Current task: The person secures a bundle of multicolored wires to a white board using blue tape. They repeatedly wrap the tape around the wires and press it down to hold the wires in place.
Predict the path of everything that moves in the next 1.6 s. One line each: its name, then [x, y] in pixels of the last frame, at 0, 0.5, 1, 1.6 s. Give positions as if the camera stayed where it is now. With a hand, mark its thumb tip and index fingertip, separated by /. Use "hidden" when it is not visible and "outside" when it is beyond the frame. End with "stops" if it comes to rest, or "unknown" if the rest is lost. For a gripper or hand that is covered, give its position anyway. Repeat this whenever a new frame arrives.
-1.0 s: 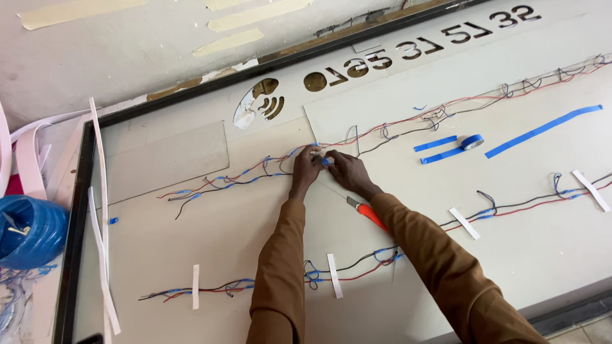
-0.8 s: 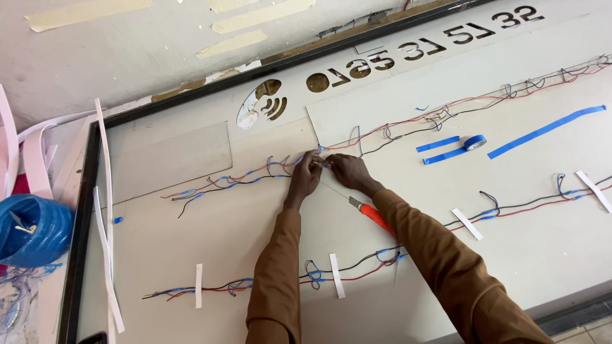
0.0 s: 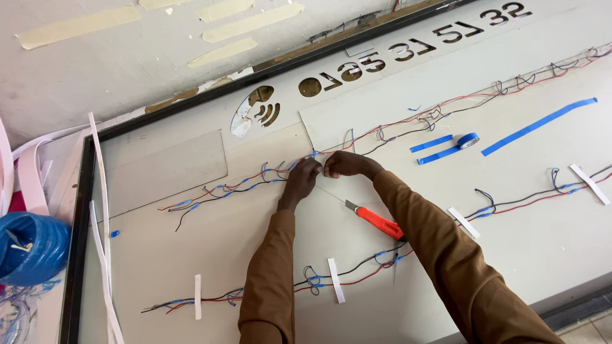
left hand: [329, 166]/[330, 169] [327, 165]/[327, 161] [332, 179]/[332, 171] [333, 167]/[333, 174]
right hand: [322, 177]/[319, 184] [322, 174]/[320, 177] [319, 167]/[324, 172] [319, 168]/[320, 169]

